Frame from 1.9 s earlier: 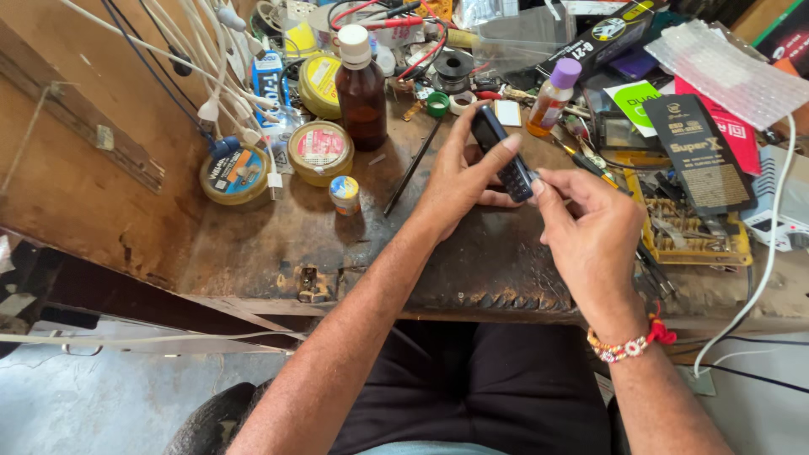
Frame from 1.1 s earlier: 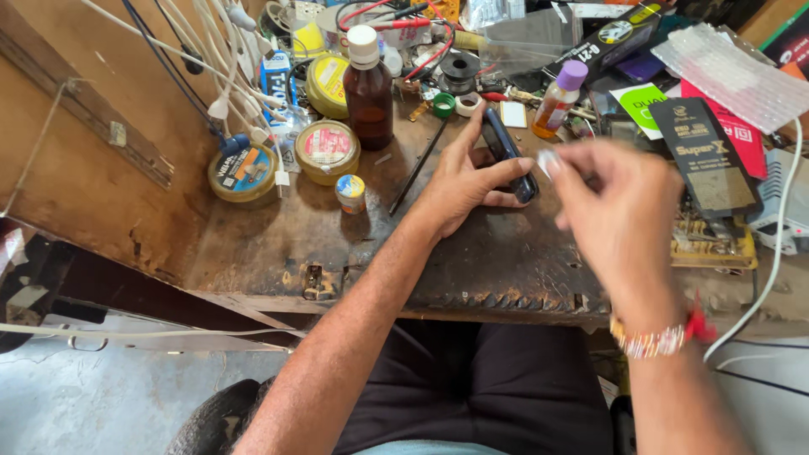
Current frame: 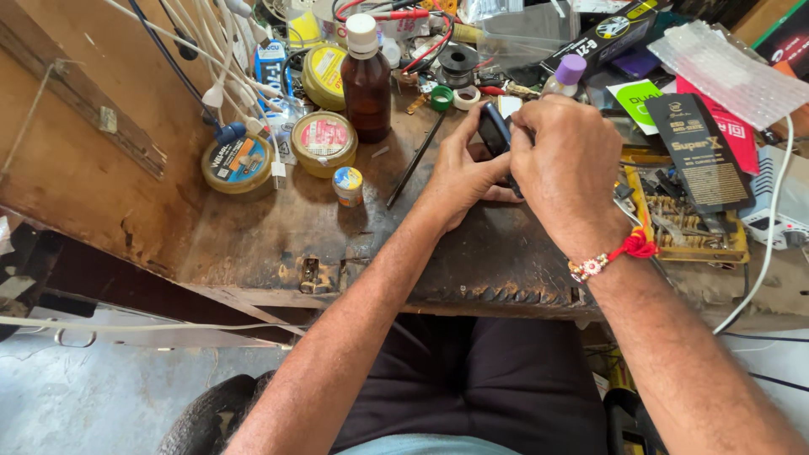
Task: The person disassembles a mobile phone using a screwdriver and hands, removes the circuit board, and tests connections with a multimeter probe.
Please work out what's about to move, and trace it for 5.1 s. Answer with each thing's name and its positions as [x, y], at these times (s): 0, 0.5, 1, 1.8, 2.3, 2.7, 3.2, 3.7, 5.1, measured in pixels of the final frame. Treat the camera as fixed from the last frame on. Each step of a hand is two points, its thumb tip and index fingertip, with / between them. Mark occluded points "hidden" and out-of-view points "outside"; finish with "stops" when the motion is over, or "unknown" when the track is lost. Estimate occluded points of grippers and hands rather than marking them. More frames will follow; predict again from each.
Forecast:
black phone body with circuit board and display: [498, 136] [510, 148] [506, 148] [494, 136] [504, 151] [490, 138] [504, 153] [501, 144] [508, 152]
dark blue phone front cover with keypad: [496, 136] [507, 148] [504, 148] [491, 136] [501, 151] [488, 138] [502, 154] [501, 144] [511, 152]
flat metal pry tool with white and yellow label: hidden [532, 146] [510, 111] [501, 110] [502, 114] [500, 112] [534, 121] [570, 131] [569, 203]
left hand: [521, 153]/[485, 102] [522, 156]/[501, 100] [520, 160]/[496, 97] [519, 159]/[495, 98] [522, 158]/[498, 107] [518, 156]/[491, 105] [522, 157]/[499, 108] [509, 147]/[478, 98] [507, 137]/[498, 104]
right hand: [514, 122]/[516, 121] [515, 122]/[519, 122] [519, 105]/[522, 99] [504, 107]/[507, 106] [503, 110]/[508, 112] [499, 108]/[502, 102] [503, 108]/[504, 101] [567, 94]/[564, 94] [535, 174]/[530, 158]

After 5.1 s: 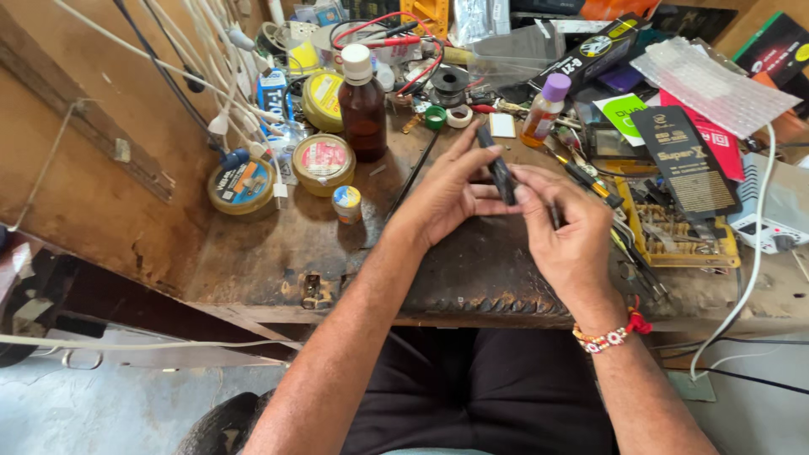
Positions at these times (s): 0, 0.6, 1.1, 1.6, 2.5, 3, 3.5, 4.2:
flat metal pry tool with white and yellow label: [554, 212] [547, 217] [550, 217] [552, 214] [551, 209] [545, 179] [547, 161] [561, 224]
left hand: [495, 152]/[486, 121] [497, 157]/[489, 119] [499, 165]/[489, 114] [502, 167]/[490, 111] [501, 159]/[491, 110] [496, 165]/[487, 118] [507, 199]/[490, 116] [509, 198]/[490, 117]
right hand: [520, 186]/[515, 172] [516, 190]/[514, 172] [516, 201]/[515, 185] [516, 205]/[515, 194] [508, 204]/[511, 193] [506, 180]/[509, 184] [513, 170]/[506, 172] [520, 209]/[520, 194]

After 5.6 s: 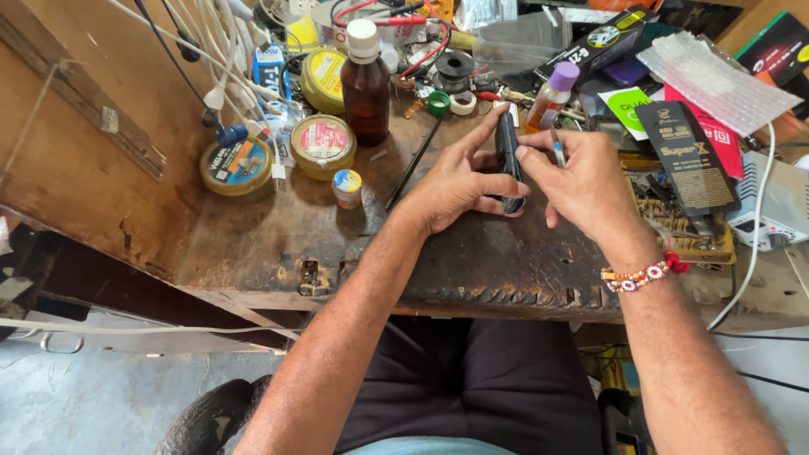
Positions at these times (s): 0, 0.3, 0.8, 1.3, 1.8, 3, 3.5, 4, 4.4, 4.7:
black phone body with circuit board and display: [509, 161] [509, 161] [506, 164] [504, 159] [502, 141] [505, 157] [498, 150] [499, 149] [504, 153] [503, 155]
dark blue phone front cover with keypad: [513, 161] [511, 162] [509, 165] [507, 159] [511, 140] [530, 141] [555, 178] [546, 178] [541, 198] [541, 198]
flat metal pry tool with white and yellow label: [557, 149] [558, 149] [556, 138] [580, 141] [548, 175] [580, 166] [586, 192] [588, 172] [568, 136] [556, 135]
left hand: [513, 192]/[504, 106] [515, 192]/[506, 107] [512, 189]/[503, 109] [509, 174]/[495, 104] [504, 159]/[493, 92] [501, 161]/[497, 98] [485, 141]/[490, 103] [501, 158]/[499, 107] [503, 172]/[504, 110] [502, 171]/[502, 109]
right hand: [521, 152]/[517, 148] [522, 153]/[515, 146] [515, 146]/[514, 139] [538, 131]/[533, 143] [503, 185]/[517, 154] [533, 173]/[530, 152] [541, 206]/[574, 181] [548, 180]/[582, 165] [534, 135]/[536, 116] [510, 155]/[527, 112]

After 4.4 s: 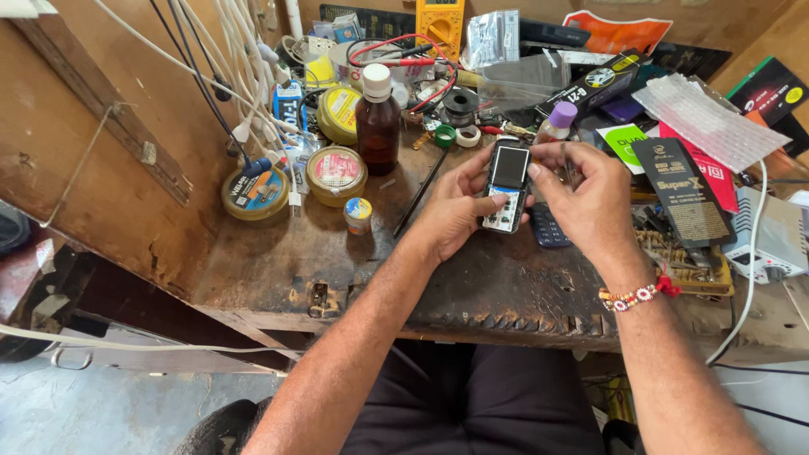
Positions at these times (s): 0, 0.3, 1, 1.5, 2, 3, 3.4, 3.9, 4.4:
dark blue phone front cover with keypad: [546, 225] [546, 225] [546, 225] [546, 225] [546, 225] [546, 225] [546, 225] [544, 207] [556, 196]
flat metal pry tool with white and yellow label: [566, 171] [555, 169] [562, 173] hidden hidden [565, 167] [577, 168] [575, 183] [574, 197]
left hand: [506, 202]/[507, 145] [505, 202]/[504, 144] [502, 202]/[499, 146] [501, 205]/[503, 144] [500, 194]/[502, 151] [504, 205]/[509, 154] [504, 204]/[511, 155] [507, 174]/[507, 157] [510, 218]/[498, 176]
right hand: [534, 169]/[536, 152] [513, 186]/[529, 148] [522, 183]/[543, 164] [515, 221]/[518, 212] [528, 208]/[522, 200] [533, 161]/[543, 163] [538, 158]/[555, 160] [525, 228]/[568, 211] [543, 208]/[575, 201]

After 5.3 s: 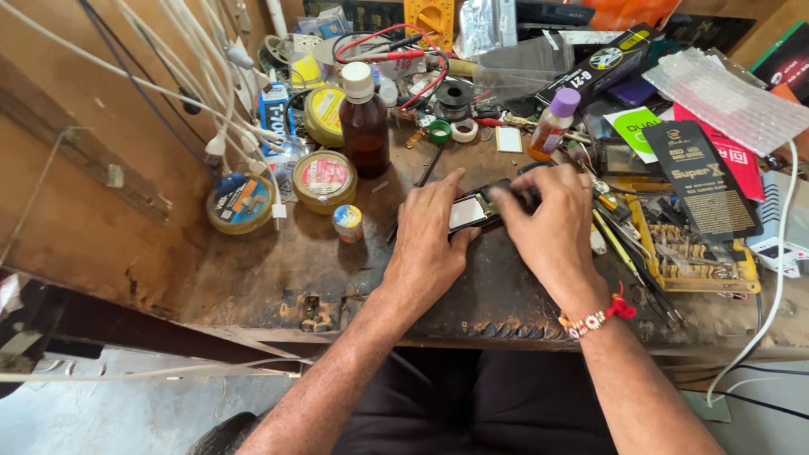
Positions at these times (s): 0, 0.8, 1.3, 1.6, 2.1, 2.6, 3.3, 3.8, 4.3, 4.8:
left hand: [472, 235]/[463, 170] [469, 228]/[463, 179] [471, 223]/[466, 179] [473, 227]/[464, 181] [480, 229]/[473, 184] [475, 226]/[469, 186] [481, 225]/[479, 182] [644, 240]/[664, 167] [748, 253]/[761, 166] [753, 261]/[765, 177]
right hand: [496, 193]/[518, 188] [511, 193]/[524, 188] [505, 181]/[519, 176] [507, 184]/[523, 176] [587, 181]/[602, 177] outside [785, 266]/outside [798, 267]/outside [795, 267]/outside [802, 264]/outside

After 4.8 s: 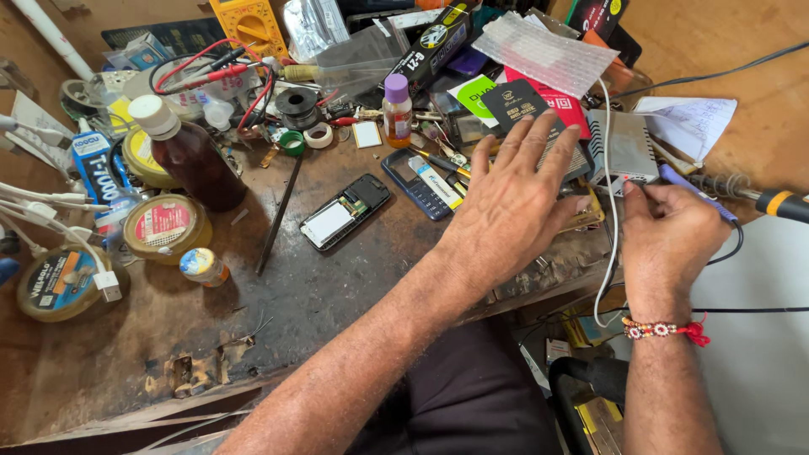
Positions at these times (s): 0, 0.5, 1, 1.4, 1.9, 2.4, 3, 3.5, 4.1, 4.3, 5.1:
black phone body with circuit board and display: [345, 212] [345, 212] [345, 212] [345, 212] [345, 212] [345, 212] [349, 214] [357, 204] [363, 210] [356, 210] [341, 204]
left hand: [582, 202]/[569, 127] [561, 206]/[544, 134] [547, 210]/[532, 144] [539, 212]/[527, 146] [515, 226]/[508, 164] [451, 216]/[438, 157] [338, 246]/[304, 193] [358, 232]/[319, 169] [362, 238]/[338, 199] [362, 234]/[334, 190] [361, 210]/[316, 159]
right hand: [631, 190]/[639, 197] [622, 199]/[641, 198] [624, 193]/[633, 199] [638, 202]/[656, 205] [699, 227]/[713, 223] [614, 213]/[625, 204] [358, 199]/[372, 200] [362, 193]/[372, 190] [466, 168]/[473, 166] [451, 170]/[455, 163] [448, 159]/[463, 144]

